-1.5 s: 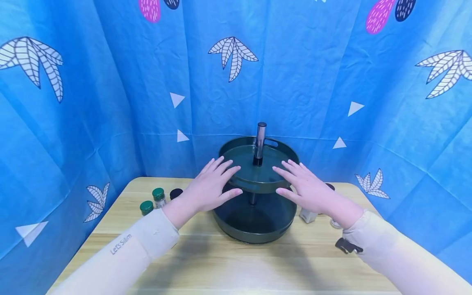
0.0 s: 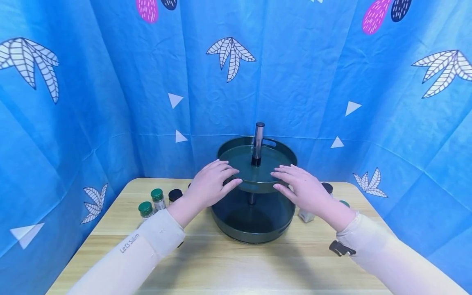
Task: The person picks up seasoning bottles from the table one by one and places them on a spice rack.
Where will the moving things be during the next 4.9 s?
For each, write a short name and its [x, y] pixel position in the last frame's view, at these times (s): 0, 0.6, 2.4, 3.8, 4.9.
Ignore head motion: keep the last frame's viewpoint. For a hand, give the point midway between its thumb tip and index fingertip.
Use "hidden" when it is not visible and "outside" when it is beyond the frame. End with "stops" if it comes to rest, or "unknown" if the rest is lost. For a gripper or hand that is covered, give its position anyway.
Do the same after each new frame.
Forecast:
left hand: [237, 178] [237, 177] [226, 176] [207, 181] [202, 184]

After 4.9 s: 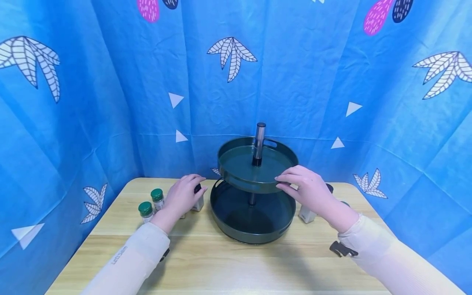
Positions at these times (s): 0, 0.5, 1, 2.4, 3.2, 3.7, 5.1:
black-capped square jar of white seasoning: [198, 199] [197, 200] [197, 199] [196, 199] [197, 197] [198, 192] [200, 170]
left hand: [202, 184] [200, 186] [198, 186] [198, 188] [199, 186] [201, 182] [202, 158]

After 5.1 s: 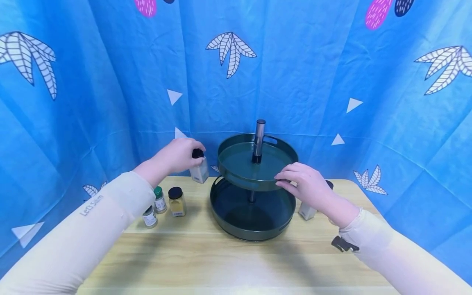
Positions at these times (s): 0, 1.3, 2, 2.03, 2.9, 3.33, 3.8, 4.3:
black-capped square jar of white seasoning: [199, 167] [207, 141] [217, 135] [217, 135] [227, 142] stops
left hand: [201, 156] [209, 131] [217, 126] [218, 126] [228, 132] [231, 134] stops

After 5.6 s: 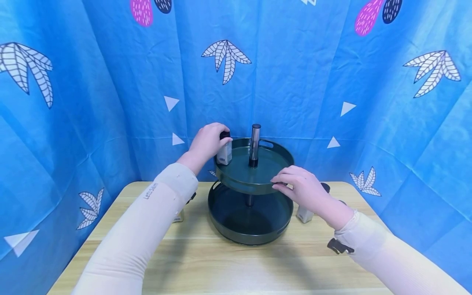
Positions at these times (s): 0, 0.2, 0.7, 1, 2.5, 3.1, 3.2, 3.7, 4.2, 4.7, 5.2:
left hand: [227, 135] [227, 135] [227, 136] [225, 137] [215, 159] [207, 173] [207, 175] [201, 183] [195, 189] [190, 193] [186, 197]

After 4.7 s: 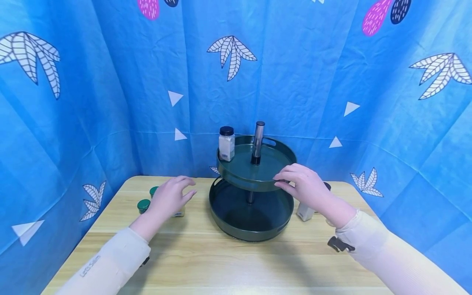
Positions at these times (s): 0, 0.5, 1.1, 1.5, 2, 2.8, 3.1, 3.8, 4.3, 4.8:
left hand: [192, 189] [188, 192] [183, 195] stops

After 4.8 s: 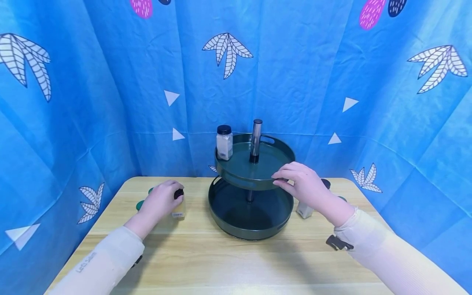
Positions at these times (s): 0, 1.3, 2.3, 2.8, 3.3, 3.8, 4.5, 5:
black-capped square jar of yellow seasoning: [178, 205] [184, 192] [191, 170] [193, 160] [198, 151] [206, 144] [214, 140] [219, 141]
left hand: [180, 193] [186, 180] [193, 158] [194, 146] [199, 136] [206, 127] [215, 122] [221, 123]

